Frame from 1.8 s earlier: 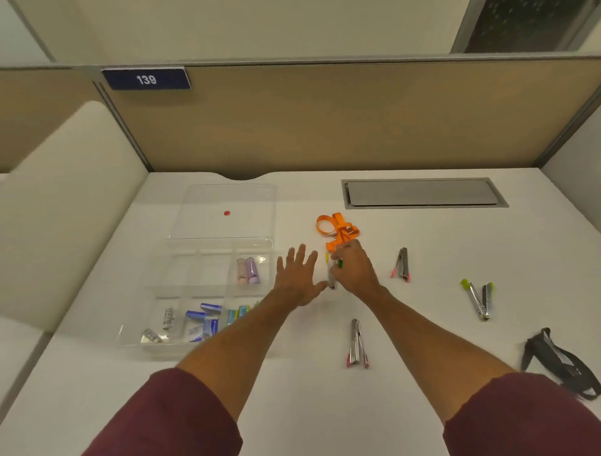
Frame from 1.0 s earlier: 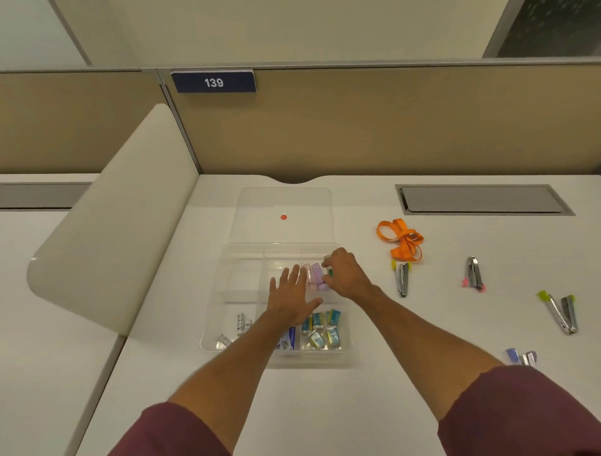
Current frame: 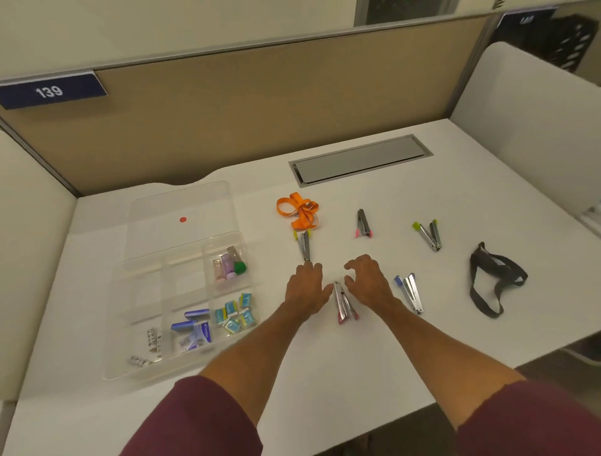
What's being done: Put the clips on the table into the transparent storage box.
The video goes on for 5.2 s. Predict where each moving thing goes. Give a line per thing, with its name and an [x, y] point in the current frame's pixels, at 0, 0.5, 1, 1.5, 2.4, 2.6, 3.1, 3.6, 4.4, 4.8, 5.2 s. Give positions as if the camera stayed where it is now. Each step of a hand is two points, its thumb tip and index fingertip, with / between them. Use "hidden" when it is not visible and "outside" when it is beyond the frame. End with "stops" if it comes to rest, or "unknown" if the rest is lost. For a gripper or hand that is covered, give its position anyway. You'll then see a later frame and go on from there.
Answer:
metal clip with red tips: [343, 303] [325, 272] [306, 239] hidden hidden [175, 278] [183, 279] stops
metal clip with blue tips: [410, 292] [404, 283] [362, 253] [251, 241] [186, 255] [181, 274] [197, 275] stops
metal clip with yellow tips: [303, 245] [303, 245] [303, 245] [303, 245] [303, 245] [303, 245] [303, 245] [303, 245] [306, 237] [310, 237] [294, 232]
metal clip with pink tips: [362, 224] [362, 224] [362, 224] [362, 224] [362, 224] [362, 224] [362, 224] [362, 224] [362, 224] [361, 216] [342, 214]
left hand: [332, 283]/[317, 270] [354, 303]/[354, 281] [315, 266]/[313, 243] [213, 261]/[204, 241] [177, 271]/[173, 259] [175, 277]/[164, 259] [184, 268]/[173, 251] [275, 253]/[264, 234] [316, 252]/[308, 237] [307, 248]/[303, 229] [286, 234]/[285, 225]
right hand: [346, 276]/[347, 265] [403, 290]/[405, 273] [366, 265]/[366, 249] [251, 253]/[250, 234] [182, 267]/[187, 249] [181, 276]/[183, 259] [194, 260]/[198, 244] [284, 254]/[291, 235] [375, 232]/[375, 218] [357, 229]/[355, 220] [340, 229]/[339, 218]

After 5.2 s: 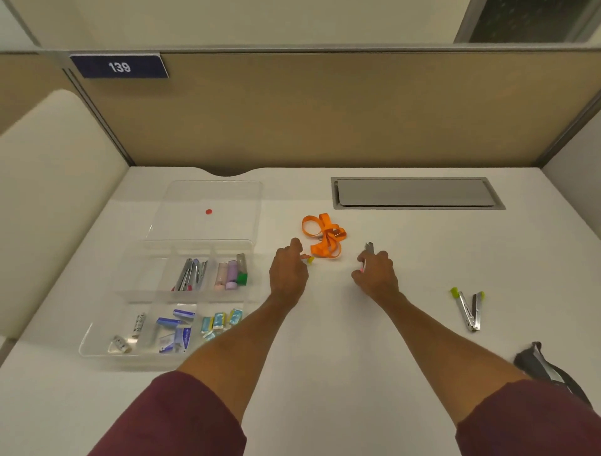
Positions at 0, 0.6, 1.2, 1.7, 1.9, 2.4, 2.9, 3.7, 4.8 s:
metal clip with yellow tips: [307, 260] [201, 248] [187, 267] [180, 267] stops
metal clip with pink tips: [367, 253] [249, 245] [195, 262] [194, 264] [195, 267] [199, 270] stops
metal clip with lime green tips: [470, 309] [470, 309] [470, 309] [470, 309] [470, 309] [470, 309] [470, 309] [462, 298] [286, 260]
left hand: [296, 260]/[299, 250] [192, 256]/[193, 259] [171, 275]/[174, 274] [174, 278]/[171, 265] [179, 275]/[176, 263] [284, 288]/[278, 265] [389, 319]/[376, 284] [411, 343]/[392, 298] [267, 287]/[255, 255]
right hand: [358, 270]/[362, 257] [233, 262]/[240, 248] [172, 280]/[181, 272] [171, 280]/[185, 267] [188, 273]/[195, 263] [295, 292]/[305, 274] [414, 324]/[422, 302] [461, 311]/[462, 289] [279, 276]/[282, 253]

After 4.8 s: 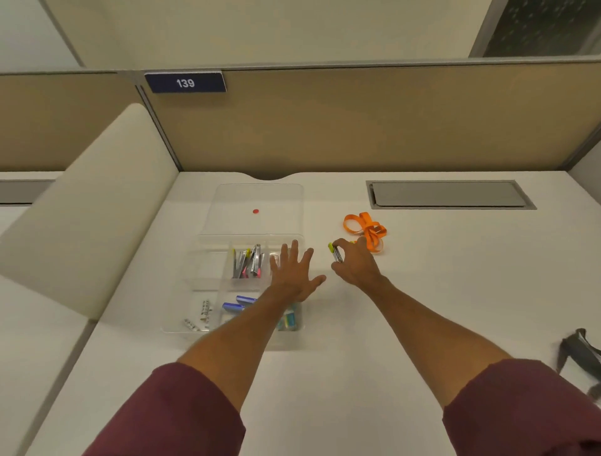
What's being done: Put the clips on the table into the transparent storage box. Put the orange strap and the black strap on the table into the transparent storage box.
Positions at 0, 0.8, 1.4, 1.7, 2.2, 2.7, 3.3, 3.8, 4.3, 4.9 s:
metal clip with lime green tips: [336, 252] [244, 253] [245, 262] stops
orange strap: [366, 229] [366, 229] [366, 229] [366, 229] [366, 229] [366, 229] [366, 229] [366, 229] [364, 227] [368, 248]
black strap: [581, 355] [581, 355] [581, 355] [581, 355] [581, 355] [581, 355] [564, 361] [474, 278] [435, 258] [408, 260]
left hand: [325, 274]/[310, 246] [249, 288]/[229, 255] [247, 274]/[231, 249] [284, 263]/[272, 237] [389, 297]/[379, 268] [459, 314]/[445, 285] [469, 302]/[451, 276] [406, 260]/[393, 231] [380, 248]/[377, 231] [358, 247]/[361, 245]
right hand: [336, 264]/[336, 244] [241, 260]/[241, 243] [252, 253]/[256, 245] [298, 262]/[307, 248] [418, 313]/[432, 296] [539, 357]/[563, 337] [568, 354]/[559, 341] [492, 272]/[477, 263] [447, 253]/[433, 247] [417, 255]/[405, 249]

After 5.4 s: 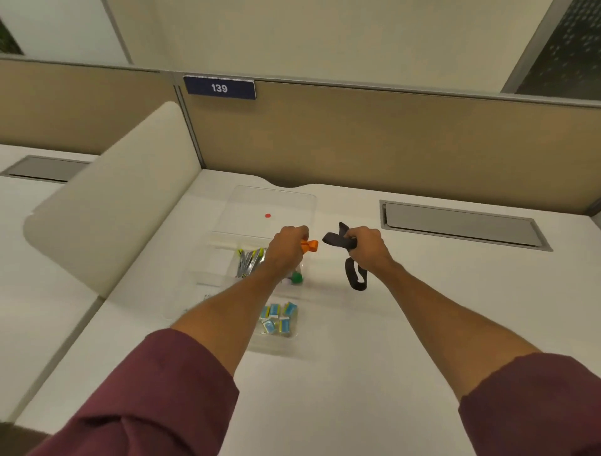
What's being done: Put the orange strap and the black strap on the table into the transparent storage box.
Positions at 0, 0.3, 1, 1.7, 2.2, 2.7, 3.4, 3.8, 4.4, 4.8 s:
orange strap: [308, 245] [254, 241] [218, 257] [203, 254] [213, 255] [211, 259] [207, 267] [224, 255] stops
black strap: [347, 254] [300, 240] [236, 231] [212, 251] [213, 257] [215, 259] [213, 260] [218, 262] [212, 259] [212, 259]
left hand: [304, 246]/[304, 241] [248, 243]/[247, 238] [218, 255]/[218, 241] [195, 246]/[200, 233] [203, 253]/[206, 249] [207, 242]/[212, 236] [207, 243]/[216, 232] [212, 250]/[218, 248] [222, 210]/[211, 211] [235, 211]/[222, 212]
right hand: [357, 250]/[348, 243] [303, 237]/[296, 229] [230, 230]/[231, 217] [203, 262]/[209, 261] [202, 261]/[217, 227] [203, 260]/[211, 241] [205, 261]/[214, 247] [219, 248]/[225, 243] [279, 223]/[298, 217] [287, 225]/[308, 219]

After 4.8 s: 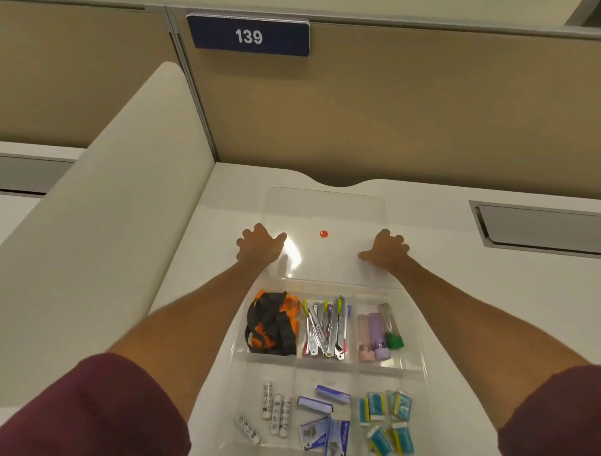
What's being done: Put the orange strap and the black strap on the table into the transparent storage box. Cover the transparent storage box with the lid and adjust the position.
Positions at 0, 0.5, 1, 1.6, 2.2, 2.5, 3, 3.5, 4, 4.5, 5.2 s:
transparent lid with red dot: [324, 234] [331, 209] [324, 288] [329, 366] [326, 370] [328, 378] [328, 384] [328, 374] [329, 358] [326, 352] [328, 359]
left hand: [282, 234]/[260, 232] [265, 214]/[249, 212] [237, 299]/[231, 295] [240, 378]/[220, 360] [239, 384]/[227, 364] [225, 402]/[233, 412] [224, 425]/[243, 430] [238, 368]/[220, 350] [242, 278]/[245, 294] [251, 277]/[254, 293] [280, 306]/[242, 281]
right hand: [359, 251]/[385, 238] [381, 230]/[402, 215] [390, 312]/[416, 290] [401, 406]/[423, 384] [410, 417]/[440, 391] [441, 446]/[424, 433] outside/[410, 442] [435, 392]/[426, 396] [416, 288]/[404, 313] [407, 285]/[408, 301] [370, 322]/[414, 295]

